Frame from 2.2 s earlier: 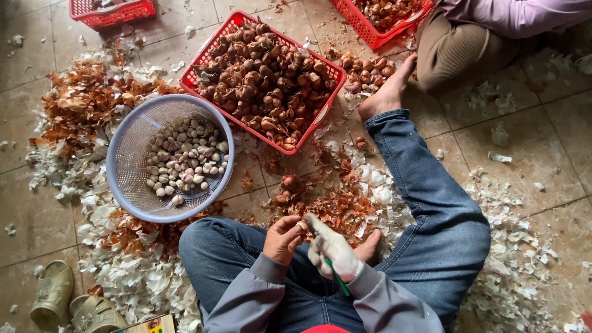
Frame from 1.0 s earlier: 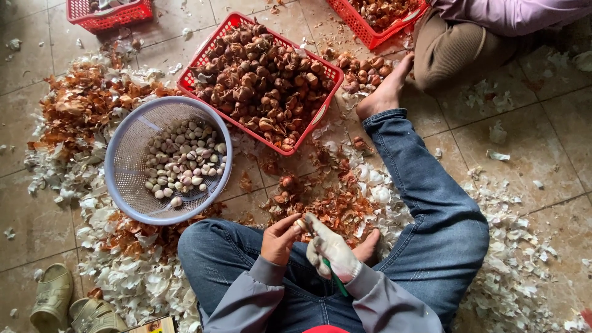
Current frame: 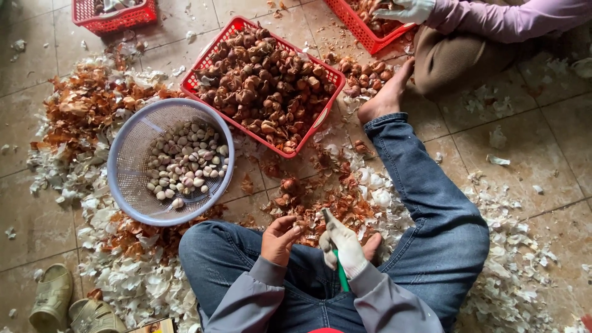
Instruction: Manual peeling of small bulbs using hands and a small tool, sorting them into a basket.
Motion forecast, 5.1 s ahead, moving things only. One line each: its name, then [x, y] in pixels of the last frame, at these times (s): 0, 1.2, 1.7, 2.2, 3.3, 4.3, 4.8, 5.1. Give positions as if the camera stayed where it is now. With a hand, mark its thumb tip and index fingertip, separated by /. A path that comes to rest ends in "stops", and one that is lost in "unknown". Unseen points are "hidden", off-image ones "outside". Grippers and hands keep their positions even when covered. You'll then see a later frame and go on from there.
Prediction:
green-handled knife: [335, 251] [325, 262] [325, 262] [335, 250] [327, 260] [337, 258] [327, 261] [329, 260]
right hand: [415, 63]/[404, 74] [417, 65]/[408, 70] [417, 64]/[408, 68] [415, 64]/[406, 70] [378, 75]/[414, 64] [416, 66]/[407, 71] stops

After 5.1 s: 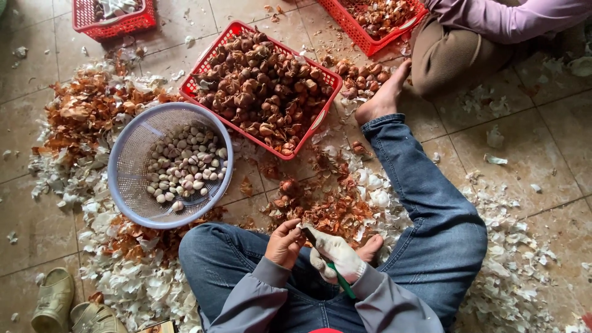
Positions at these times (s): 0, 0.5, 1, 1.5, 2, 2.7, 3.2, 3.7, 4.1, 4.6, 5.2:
small brown-skinned bulb: hidden hidden hidden hidden [292, 220] [305, 227] [308, 228] [303, 226] stops
left hand: [297, 231]/[297, 221] [298, 234]/[298, 221] [297, 233]/[300, 220] [213, 195]/[219, 187] [292, 227]/[290, 208] [306, 236]/[302, 222] [308, 237]/[305, 230] [295, 228]/[297, 217] [298, 232]/[295, 219] [306, 237]/[303, 231] [301, 237]/[297, 224]
right hand: [413, 66]/[402, 73] [414, 65]/[405, 72] [412, 66]/[401, 73] [414, 67]/[383, 81] [414, 66]/[405, 73] [413, 67]/[406, 74] [413, 66]/[406, 71] [374, 71]/[407, 70] [405, 62]/[406, 76] [414, 68]/[405, 73] [411, 67]/[403, 76]

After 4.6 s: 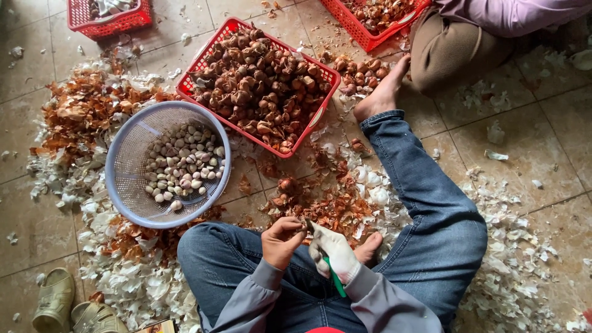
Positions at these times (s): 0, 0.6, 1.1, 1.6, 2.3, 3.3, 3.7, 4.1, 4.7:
green-handled knife: [326, 258] [324, 261] [329, 256] [331, 253] [339, 247] [323, 233] [327, 245] [324, 253] [323, 257]
left hand: [304, 234]/[301, 228] [299, 234]/[295, 221] [297, 232]/[297, 216] [292, 227]/[295, 215] [286, 198]/[292, 196] [300, 221]/[297, 211] [294, 221]/[290, 211] [303, 229]/[296, 215] [303, 232]/[297, 220]
right hand: [412, 62]/[403, 68] [409, 61]/[401, 71] [412, 61]/[402, 68] [411, 63]/[404, 69] [408, 58]/[397, 69] [412, 62]/[384, 78] [406, 67]/[380, 77] [408, 62]/[381, 79] [413, 59]/[397, 75]

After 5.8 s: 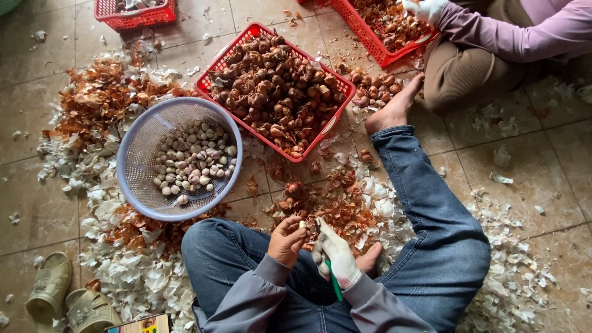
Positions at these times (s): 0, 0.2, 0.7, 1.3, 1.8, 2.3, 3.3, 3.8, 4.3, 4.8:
green-handled knife: [327, 259] [330, 257] [323, 262] [327, 260] [326, 260] [338, 252] [336, 251] [339, 253] [338, 253] [326, 265]
small reddish-brown bulb: hidden hidden hidden hidden hidden hidden hidden hidden [311, 205] [304, 228]
left hand: [302, 229]/[299, 218] [296, 221]/[297, 210] [303, 229]/[300, 217] [305, 230]/[302, 218] [304, 229]/[303, 222] [305, 232]/[301, 220] [243, 199]/[236, 193] [322, 178]/[313, 174] [306, 209]/[313, 197] [298, 229]/[297, 228]
right hand: [424, 76]/[408, 90] [426, 78]/[405, 89] [427, 76]/[399, 92] [425, 79]/[401, 88] [425, 79]/[403, 88] [423, 78]/[403, 90] [425, 78]/[394, 92] [428, 80]/[401, 94] [431, 80]/[403, 94] [430, 80]/[412, 86]

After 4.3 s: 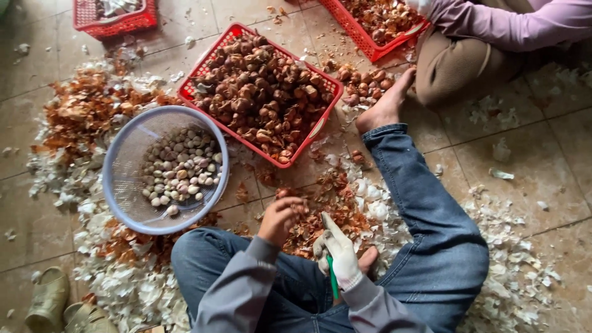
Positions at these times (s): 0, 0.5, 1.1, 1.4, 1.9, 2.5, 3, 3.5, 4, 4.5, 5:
green-handled knife: [329, 257] [319, 268] [318, 269] [317, 270] [323, 263] [322, 267] [328, 260] [321, 268] stops
small reddish-brown bulb: [302, 207] [297, 230] [299, 229] [298, 232] [302, 233] [301, 231] [299, 230] [301, 230] stops
left hand: [297, 212]/[304, 198] [291, 231]/[290, 230] [295, 226]/[296, 223] [290, 233]/[295, 214] [302, 240]/[301, 225] [297, 237]/[297, 222] [297, 236]/[296, 225] [298, 236]/[298, 224] [295, 233]/[295, 224] [298, 235]/[298, 225] [301, 237]/[302, 228]
right hand: [417, 73]/[389, 89] [415, 73]/[399, 79] [410, 69]/[409, 78] [389, 68]/[411, 75] [413, 74]/[408, 78] [413, 75]/[409, 80] [411, 72]/[410, 77] [409, 72]/[410, 76] [410, 71]/[410, 77] stops

